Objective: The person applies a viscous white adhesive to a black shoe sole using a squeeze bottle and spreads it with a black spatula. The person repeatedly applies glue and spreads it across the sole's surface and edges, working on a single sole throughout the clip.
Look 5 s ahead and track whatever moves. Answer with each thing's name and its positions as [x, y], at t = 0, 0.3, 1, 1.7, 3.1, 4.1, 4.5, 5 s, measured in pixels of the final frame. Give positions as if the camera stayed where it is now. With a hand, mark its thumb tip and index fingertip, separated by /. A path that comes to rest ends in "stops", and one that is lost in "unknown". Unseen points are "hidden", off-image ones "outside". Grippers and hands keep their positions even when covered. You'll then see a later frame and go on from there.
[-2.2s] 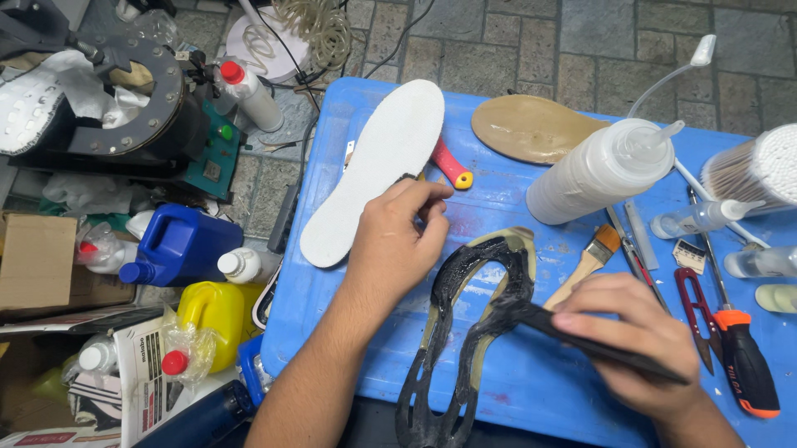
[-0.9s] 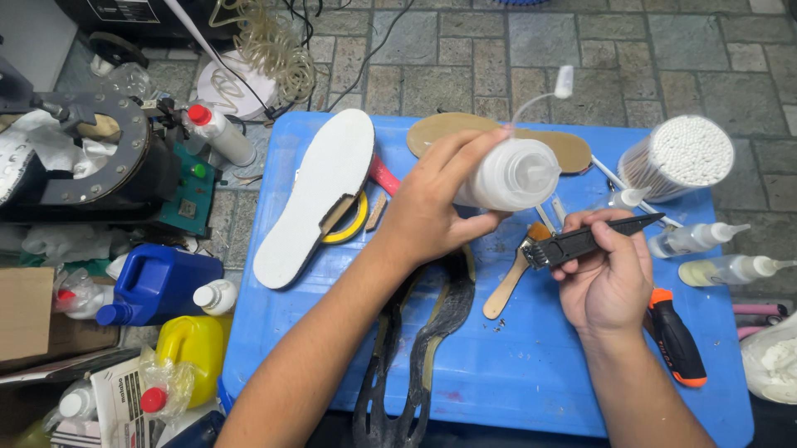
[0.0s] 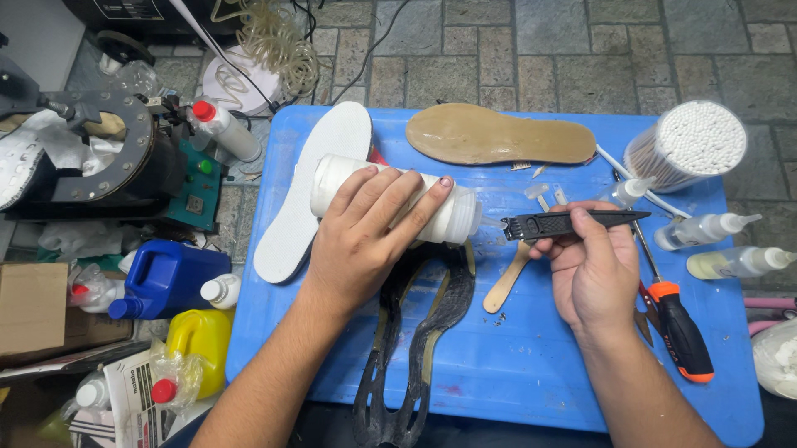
translucent squeeze bottle of white glue: [398, 202] [399, 201] [399, 200] [401, 157] [451, 138] stops
black spatula brush: [570, 223] [567, 223] [566, 223] [560, 225] [476, 308] [490, 293] [486, 306] [476, 326]
left hand: [414, 223]/[446, 178] [416, 222]/[447, 180] [417, 221]/[450, 182] [415, 186]/[424, 121] [478, 175]/[435, 103] [442, 232]/[436, 231] stops
right hand: [582, 214]/[575, 209] [579, 214]/[573, 208] [579, 214]/[572, 208] [576, 213]/[562, 212] [467, 321]/[467, 305] [475, 308]/[474, 295] [472, 315]/[470, 301] [464, 334]/[462, 318]

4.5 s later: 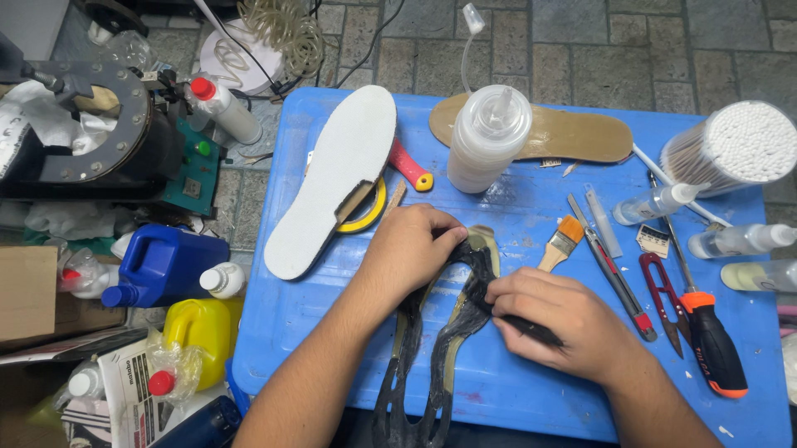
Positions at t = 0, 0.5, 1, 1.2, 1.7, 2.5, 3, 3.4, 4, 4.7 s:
black spatula brush: [517, 319] [505, 339] [513, 336] [505, 347] [503, 336] [514, 294] [514, 290] [524, 285] [522, 292] [530, 293]
left hand: [464, 232]/[460, 231] [465, 233]/[461, 232] [468, 260]/[464, 226] [458, 286]/[469, 226] [446, 277]/[468, 230] [447, 276]/[464, 200] [445, 273]/[463, 195] [444, 270]/[462, 195] [442, 265]/[462, 194] [440, 262]/[460, 194]
right hand: [500, 327]/[500, 312] [492, 347]/[491, 330] [498, 353]/[499, 335] [492, 361]/[492, 345] [492, 351]/[492, 332] [510, 316]/[513, 285] [508, 313]/[510, 284] [517, 307]/[522, 278] [510, 308]/[517, 290] [515, 306]/[522, 291]

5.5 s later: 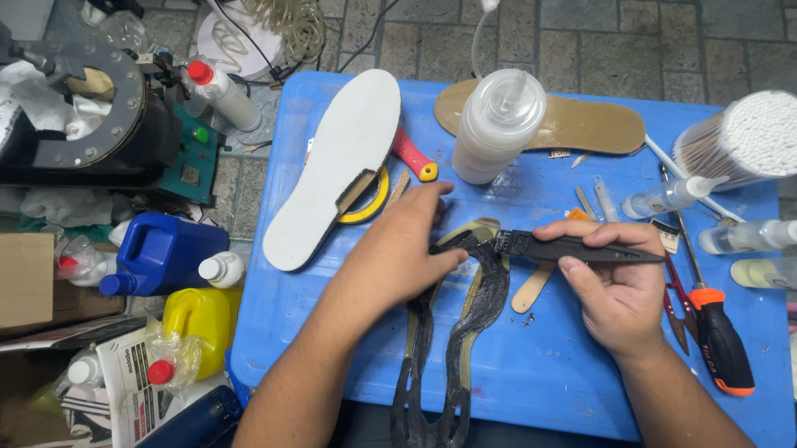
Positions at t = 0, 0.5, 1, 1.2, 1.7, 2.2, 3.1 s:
translucent squeeze bottle of white glue: [497, 128] [496, 132] [453, 167] [452, 163] [452, 162] [447, 168] [480, 144]
black spatula brush: [575, 251] [614, 232] [642, 226] [643, 227] [641, 227] [641, 226] [607, 240]
left hand: [461, 255]/[442, 175] [514, 179]/[495, 94] [468, 190]/[498, 145] [469, 185]/[500, 143] [466, 179]/[495, 139] [461, 183]/[491, 143] [481, 184]/[489, 110]
right hand: [564, 264]/[589, 241] [643, 228]/[643, 222] [681, 219]/[675, 214] [678, 221]/[671, 218] [677, 219]/[667, 218] [680, 218]/[668, 218] [646, 235]/[627, 231]

